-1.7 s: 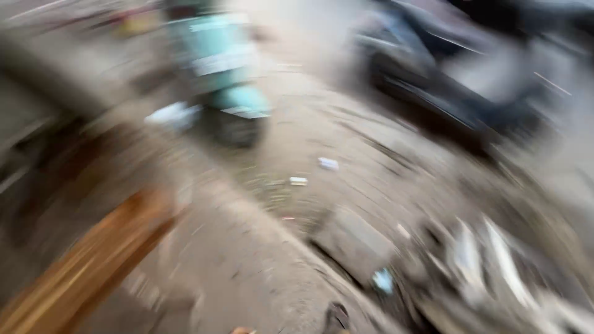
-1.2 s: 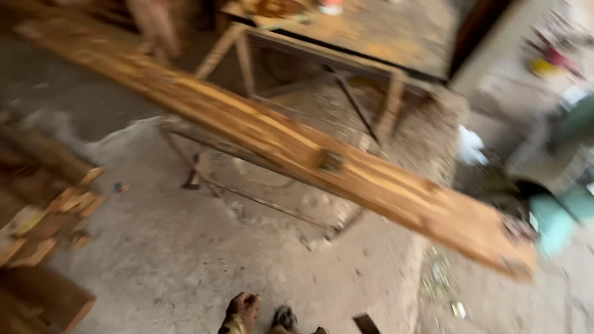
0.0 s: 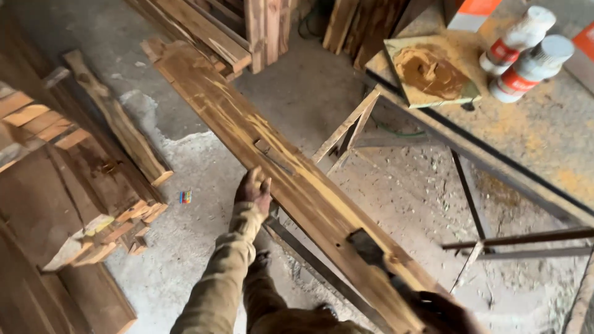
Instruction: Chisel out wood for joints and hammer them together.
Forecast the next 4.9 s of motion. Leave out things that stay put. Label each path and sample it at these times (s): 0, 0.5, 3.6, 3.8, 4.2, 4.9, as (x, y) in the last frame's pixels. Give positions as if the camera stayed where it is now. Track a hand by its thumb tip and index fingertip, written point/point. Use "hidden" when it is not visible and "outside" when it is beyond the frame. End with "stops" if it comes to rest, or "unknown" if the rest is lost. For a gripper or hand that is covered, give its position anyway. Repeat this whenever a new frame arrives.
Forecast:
wide chisel with wooden handle: (399, 283) (425, 291) hidden (50, 217) (65, 113) (212, 117)
hammer with wooden handle: hidden hidden (184, 212) (165, 224) (199, 229) (271, 272)
left hand: (269, 186)/(260, 175) (258, 177)/(265, 159) unknown
right hand: (434, 314)/(431, 302) (471, 312)/(456, 306) (184, 217)/(184, 212) (169, 235)/(169, 233) (188, 246)/(200, 250) (254, 268)/(258, 278)

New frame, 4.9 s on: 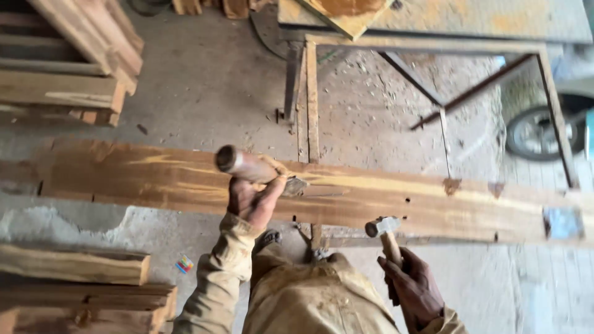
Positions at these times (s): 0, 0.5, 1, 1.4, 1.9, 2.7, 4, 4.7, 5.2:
wide chisel with wooden handle: (260, 172) (284, 171) (296, 178) (298, 188) hidden hidden (294, 196) (292, 193) (292, 192)
hammer with wooden handle: (392, 249) (361, 281) (360, 288) (387, 254) (330, 207) (347, 209) (416, 231) (320, 208) (328, 202)
left hand: (283, 178)/(277, 167) (294, 184)/(297, 178) (300, 177)/(297, 194) (304, 194)/(305, 186) (301, 182)/(319, 181) (313, 178)/(332, 194) (297, 212)/(302, 202) (294, 183)/(311, 177) (294, 173)/(291, 201)
right hand: (380, 256)/(382, 260) (350, 285)/(353, 287) (348, 292)/(352, 293) (370, 274)/(392, 258) (351, 244)/(349, 193) (348, 256)/(354, 196) (346, 253)/(351, 205) (341, 239)/(340, 190) (349, 237)/(351, 186)

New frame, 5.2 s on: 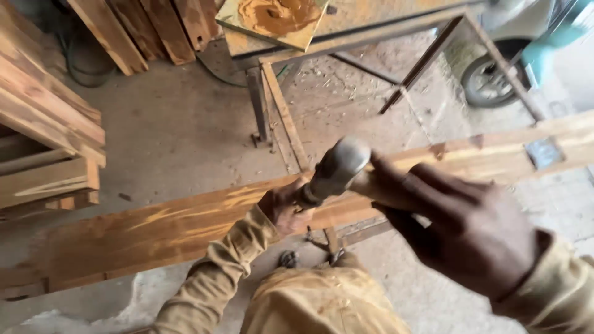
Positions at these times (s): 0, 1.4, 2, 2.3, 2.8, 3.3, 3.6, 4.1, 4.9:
wide chisel with wooden handle: (304, 199) (256, 180) (251, 194) (245, 197) (287, 189) (316, 187) (309, 196) (308, 204) (389, 187)
hammer with wooden handle: (367, 184) (427, 198) (432, 205) stops
thin strip of wood: (381, 253) (381, 253) (381, 253) (384, 255) (390, 259) (356, 221) (312, 223) (252, 207) (285, 210)
left hand: (300, 181)/(305, 208) (276, 188)/(270, 170) (267, 194)/(264, 194) (263, 196)/(259, 196) (302, 179)/(292, 178) (324, 198)/(307, 182) (304, 205)/(312, 210) (237, 199)/(234, 199) (285, 210)/(285, 208)
right hand: (385, 214)/(372, 167) (423, 219)/(433, 194) (409, 231)/(413, 235) (375, 247)/(371, 250) (394, 252)/(386, 253) (367, 216)/(360, 209) (322, 215)/(311, 212) (296, 187)/(318, 186) (422, 173)/(398, 179)

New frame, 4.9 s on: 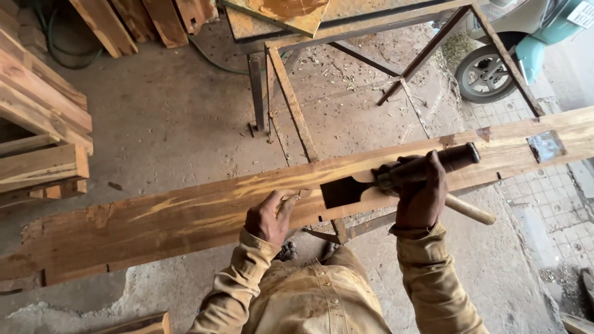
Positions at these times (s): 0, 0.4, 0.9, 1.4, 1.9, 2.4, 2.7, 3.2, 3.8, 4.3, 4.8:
wide chisel with wooden handle: (399, 174) (400, 159) (360, 171) (377, 171) (384, 164) (396, 159) (375, 164) (355, 168) (385, 144) (391, 152) (416, 148)
thin strip of wood: (290, 199) (296, 198) (293, 210) (291, 213) (288, 206) (287, 200) (287, 205) (285, 201) (285, 194) (280, 200) (284, 203)
left hand: (289, 200)/(289, 198) (295, 198)/(290, 197) (295, 202)/(290, 203) (287, 207)/(285, 200) (283, 213)/(283, 204) (279, 209)/(277, 203) (278, 206)/(275, 202) (278, 208)/(277, 207) (272, 215)/(270, 208) (256, 217)/(258, 211) (268, 213)/(271, 206)
right hand: (433, 160)/(408, 167) (389, 144)/(388, 137) (353, 147)/(352, 154) (408, 144)/(382, 151) (407, 139)/(390, 159) (410, 139)/(402, 161) (373, 141)/(378, 152) (395, 131)/(385, 144) (410, 124)/(394, 150) (410, 141)/(389, 172) (382, 134)/(387, 149)

